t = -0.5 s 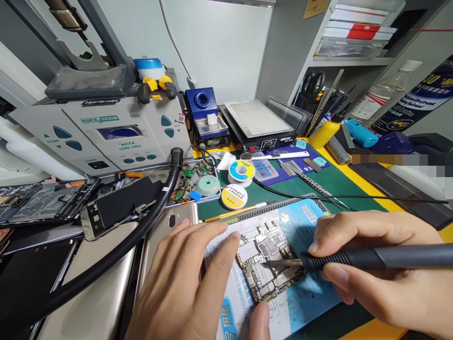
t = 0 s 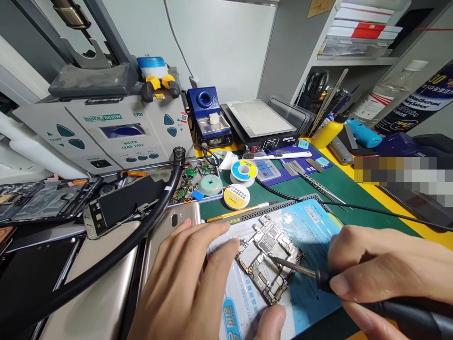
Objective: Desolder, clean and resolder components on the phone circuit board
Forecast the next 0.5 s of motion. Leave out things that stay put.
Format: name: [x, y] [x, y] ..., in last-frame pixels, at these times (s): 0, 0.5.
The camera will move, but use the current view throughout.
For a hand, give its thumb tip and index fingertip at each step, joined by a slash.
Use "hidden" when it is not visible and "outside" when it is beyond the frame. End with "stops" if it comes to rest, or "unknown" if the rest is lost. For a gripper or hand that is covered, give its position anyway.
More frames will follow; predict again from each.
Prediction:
gray and black soldering iron: [365, 295] [382, 270]
right hand: [330, 296]/[341, 304] [339, 258]/[353, 265]

